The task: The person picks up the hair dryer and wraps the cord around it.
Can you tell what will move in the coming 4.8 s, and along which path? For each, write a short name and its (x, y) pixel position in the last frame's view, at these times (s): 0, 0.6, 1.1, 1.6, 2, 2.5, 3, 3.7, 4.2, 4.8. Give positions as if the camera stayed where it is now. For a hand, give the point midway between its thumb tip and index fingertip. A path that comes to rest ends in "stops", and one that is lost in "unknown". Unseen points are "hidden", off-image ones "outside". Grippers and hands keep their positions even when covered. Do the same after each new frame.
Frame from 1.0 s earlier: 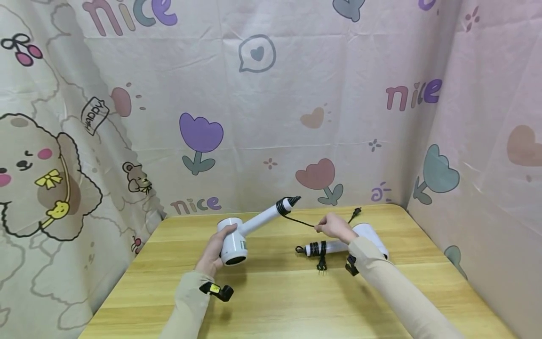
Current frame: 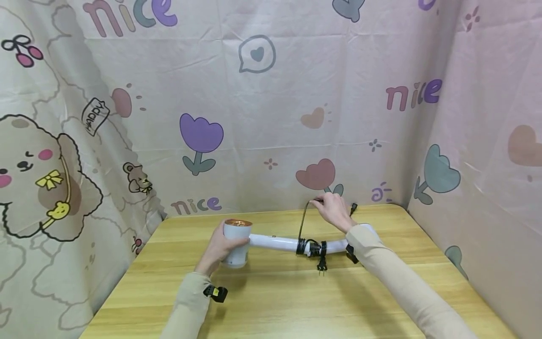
white hair dryer with black cord: (257, 241) (256, 239) (252, 233) (251, 228) (246, 225) (244, 223) (245, 223) (257, 230) (262, 241) (262, 241)
left hand: (236, 231) (234, 231) (230, 228) (226, 226) (220, 226) (221, 226) (228, 228) (241, 235) stops
right hand: (305, 202) (300, 200) (297, 208) (292, 216) (292, 220) (290, 225) (297, 226) (310, 214) (307, 205) (304, 203)

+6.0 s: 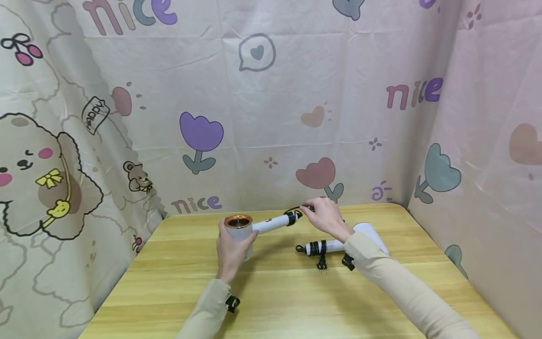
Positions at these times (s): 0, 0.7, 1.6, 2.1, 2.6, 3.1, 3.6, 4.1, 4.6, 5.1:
white hair dryer with black cord: (258, 227) (251, 224) (247, 226) (252, 228) (259, 227) (262, 232) (265, 241) (264, 238) (262, 233) (257, 229)
left hand: (237, 226) (226, 226) (226, 228) (233, 232) (241, 232) (245, 236) (246, 238) (242, 233) (239, 230) (231, 226)
right hand: (295, 209) (293, 221) (295, 225) (299, 221) (301, 216) (304, 205) (300, 204) (295, 204) (293, 211) (292, 217)

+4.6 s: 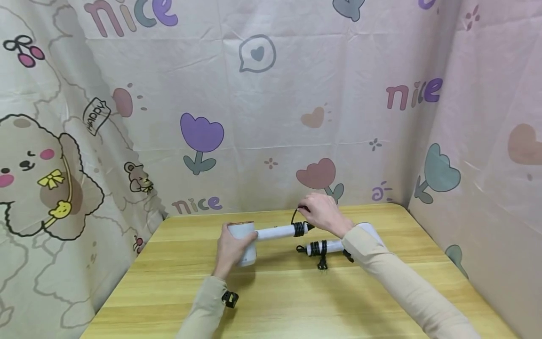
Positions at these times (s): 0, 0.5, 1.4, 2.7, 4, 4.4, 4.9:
white hair dryer with black cord: (263, 234) (258, 229) (245, 227) (253, 225) (272, 245) (269, 242) (268, 241)
left hand: (239, 230) (232, 226) (220, 233) (233, 232) (255, 245) (249, 237) (248, 234)
right hand: (293, 211) (293, 217) (291, 224) (313, 213) (313, 209) (308, 207) (302, 210)

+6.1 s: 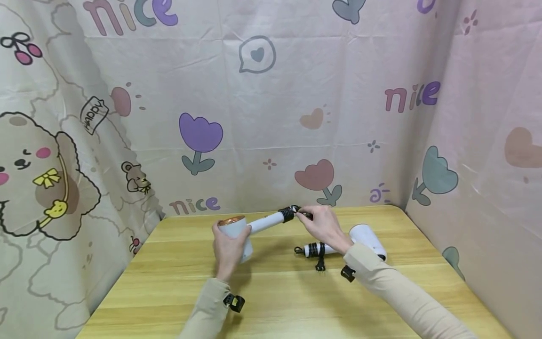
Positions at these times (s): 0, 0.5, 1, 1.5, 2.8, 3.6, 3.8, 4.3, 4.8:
white hair dryer with black cord: (256, 226) (253, 226) (254, 226) (262, 229) (260, 255) (241, 256) stops
left hand: (229, 225) (228, 228) (233, 231) (242, 233) (239, 244) (224, 241) (220, 240) stops
right hand: (292, 215) (292, 221) (296, 224) (304, 226) (284, 242) (267, 249) (266, 249) (265, 253) (262, 259)

